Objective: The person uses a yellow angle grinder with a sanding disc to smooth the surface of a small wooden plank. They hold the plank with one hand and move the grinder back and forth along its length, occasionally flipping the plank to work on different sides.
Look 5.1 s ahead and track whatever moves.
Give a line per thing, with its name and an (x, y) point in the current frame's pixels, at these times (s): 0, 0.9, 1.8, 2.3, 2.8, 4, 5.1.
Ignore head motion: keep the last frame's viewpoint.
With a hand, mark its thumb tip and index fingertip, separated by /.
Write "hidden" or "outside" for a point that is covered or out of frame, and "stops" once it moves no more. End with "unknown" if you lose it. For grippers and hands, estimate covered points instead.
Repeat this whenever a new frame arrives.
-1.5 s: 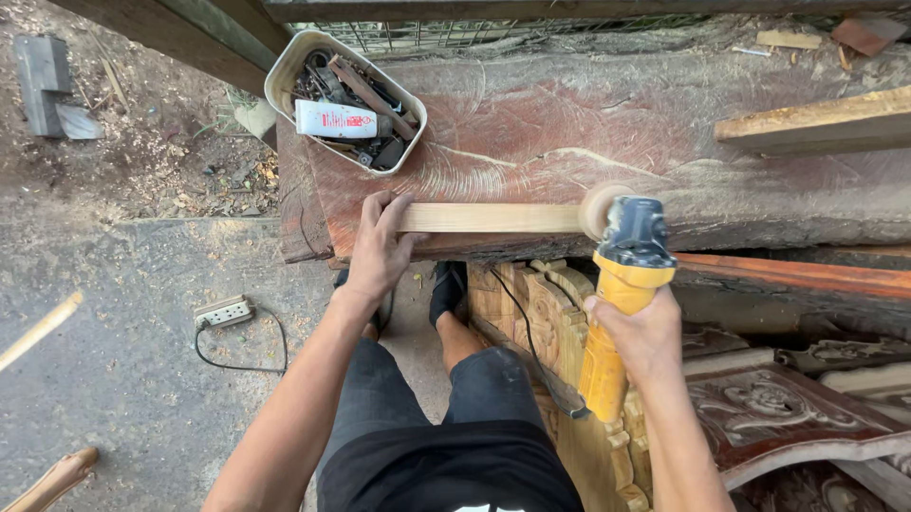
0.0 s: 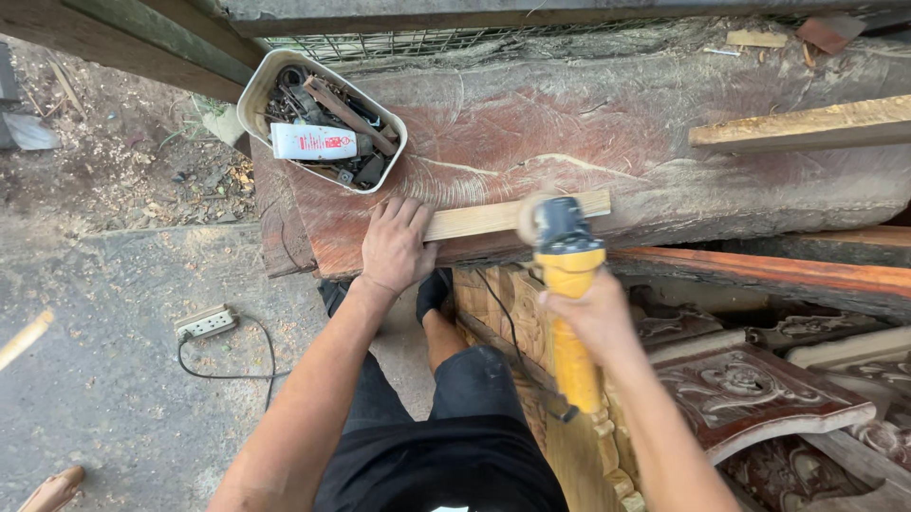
yellow angle grinder: (569, 289) (618, 268) (650, 275) (636, 279) (592, 309) (678, 322) (576, 317)
small curved pale wooden plank: (491, 218) (496, 217) (508, 214) (506, 210) (499, 226) (549, 207) (434, 196)
left hand: (430, 246)/(429, 209) (436, 242)/(436, 207) (438, 240)/(438, 207) (435, 238)/(433, 207) (428, 252)/(433, 215) (542, 232)/(535, 201) (373, 238)/(362, 209)
right hand: (543, 298)/(555, 272) (592, 273)/(598, 256) (625, 274)/(632, 259) (613, 286)/(619, 272) (567, 325)/(589, 294) (651, 327)/(668, 311) (543, 330)/(567, 300)

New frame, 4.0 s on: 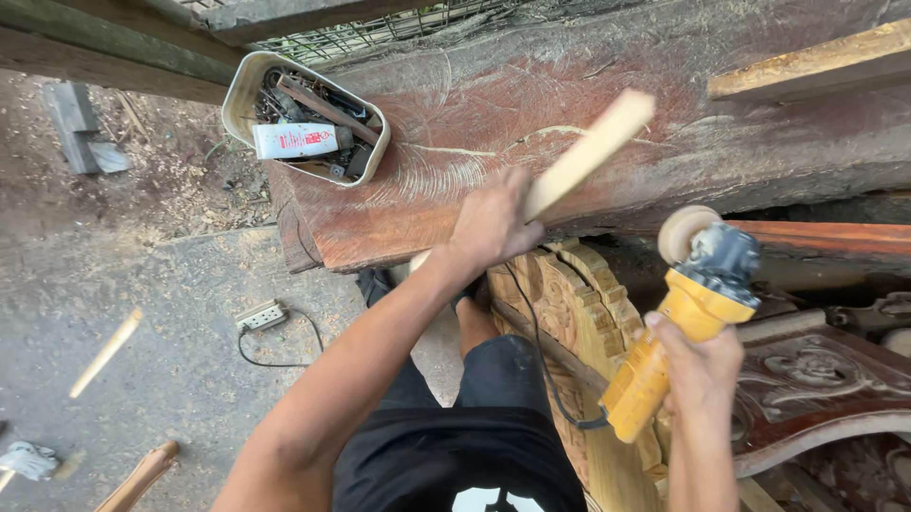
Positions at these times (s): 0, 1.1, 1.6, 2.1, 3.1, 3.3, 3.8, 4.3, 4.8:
yellow angle grinder: (688, 313) (564, 311) (505, 304) (527, 288) (583, 276) (539, 294) (487, 307) (550, 294) (568, 297)
small curved pale wooden plank: (538, 192) (415, 190) (411, 221) (412, 221) (421, 232) stops
left hand: (531, 220)/(523, 187) (358, 237)/(342, 209) (354, 257)/(352, 228) (356, 255)/(354, 228) (374, 262)/(368, 224) stops
right hand: (655, 319)/(676, 300) (528, 326)/(556, 293) (476, 331)/(499, 291) (500, 307)/(517, 270) (552, 284)/(567, 255) (516, 313)/(532, 284) (465, 327)/(476, 287) (514, 305)/(534, 273) (539, 309)/(549, 284)

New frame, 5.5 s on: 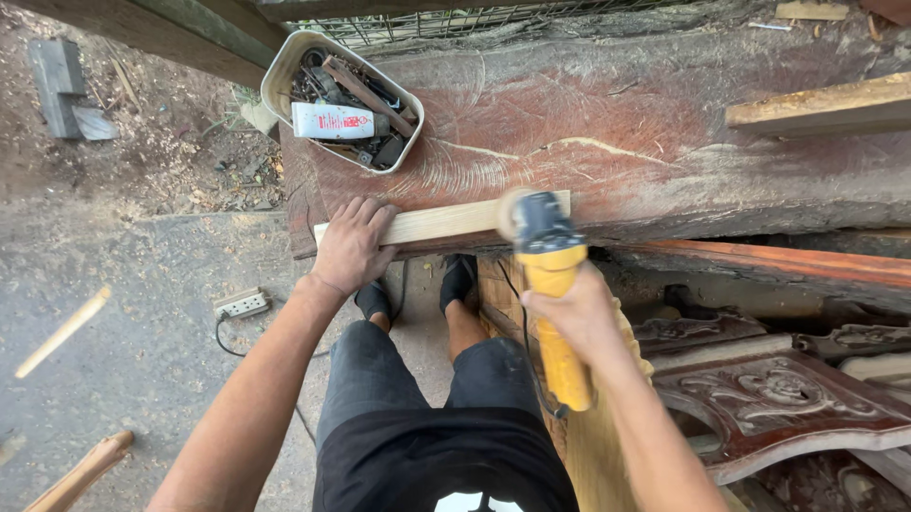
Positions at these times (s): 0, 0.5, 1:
yellow angle grinder: (549, 286) (619, 312) (516, 296)
left hand: (391, 245)/(395, 207) (407, 247)/(395, 202) (369, 245)/(375, 214)
right hand: (524, 294)/(539, 265) (587, 321)/(609, 288) (495, 314)/(507, 283)

